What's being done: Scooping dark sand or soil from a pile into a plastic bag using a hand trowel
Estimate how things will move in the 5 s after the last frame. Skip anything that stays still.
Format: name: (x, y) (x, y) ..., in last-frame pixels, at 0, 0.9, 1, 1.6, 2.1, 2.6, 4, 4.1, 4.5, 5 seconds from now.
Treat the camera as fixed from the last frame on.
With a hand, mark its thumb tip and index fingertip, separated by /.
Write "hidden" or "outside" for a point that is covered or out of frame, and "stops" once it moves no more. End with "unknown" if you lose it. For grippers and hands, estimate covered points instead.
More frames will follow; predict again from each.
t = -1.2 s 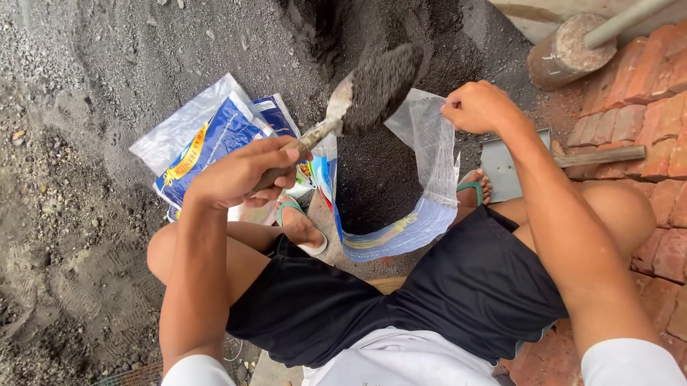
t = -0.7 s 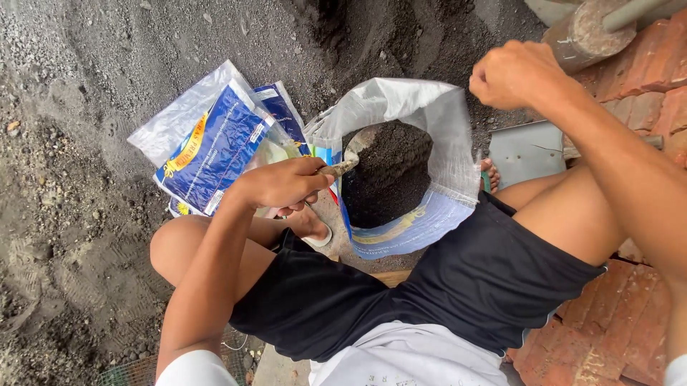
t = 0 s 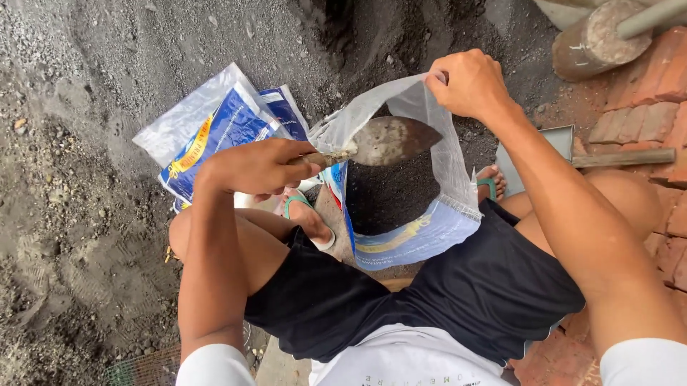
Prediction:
metal hand trowel: (356, 150) (325, 77) (329, 76) (345, 70) (361, 34) (334, 42) (377, 184) (376, 191) (331, 35) (318, 76)
left hand: (318, 168)/(308, 179) (328, 92)/(322, 105) (332, 98)/(328, 106) (345, 87)/(349, 96) (361, 70)/(361, 68) (329, 85)/(315, 88) (361, 222)/(372, 222) (356, 236)/(370, 236) (337, 90)/(345, 71) (323, 100)/(311, 100)
right hand: (436, 76)/(446, 92) (421, 115)/(433, 109) (422, 117)/(435, 105) (422, 120)/(431, 107) (459, 101)/(460, 116) (413, 60)/(430, 85) (448, 84)/(450, 95) (449, 83)/(459, 102) (422, 101)/(429, 102) (408, 95)/(428, 105)

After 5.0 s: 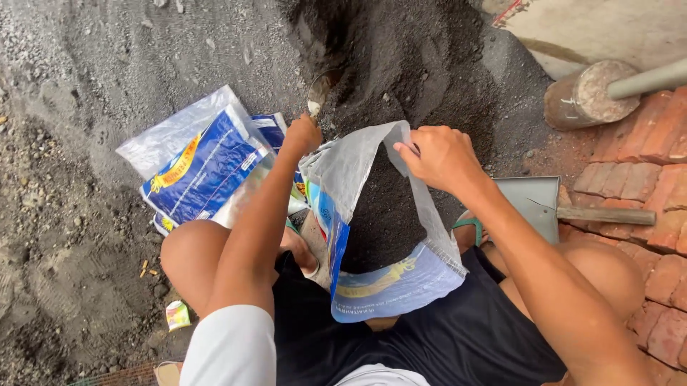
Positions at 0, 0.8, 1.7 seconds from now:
metal hand trowel: (315, 105) (344, 95) (324, 174)
open blue and translucent plastic bag: (386, 225) (391, 227) (392, 240)
left hand: (318, 129)/(306, 126) (346, 120)/(344, 116) (304, 227)/(313, 219)
right hand: (401, 148)/(420, 158) (406, 148)/(419, 161) (440, 188)/(452, 203)

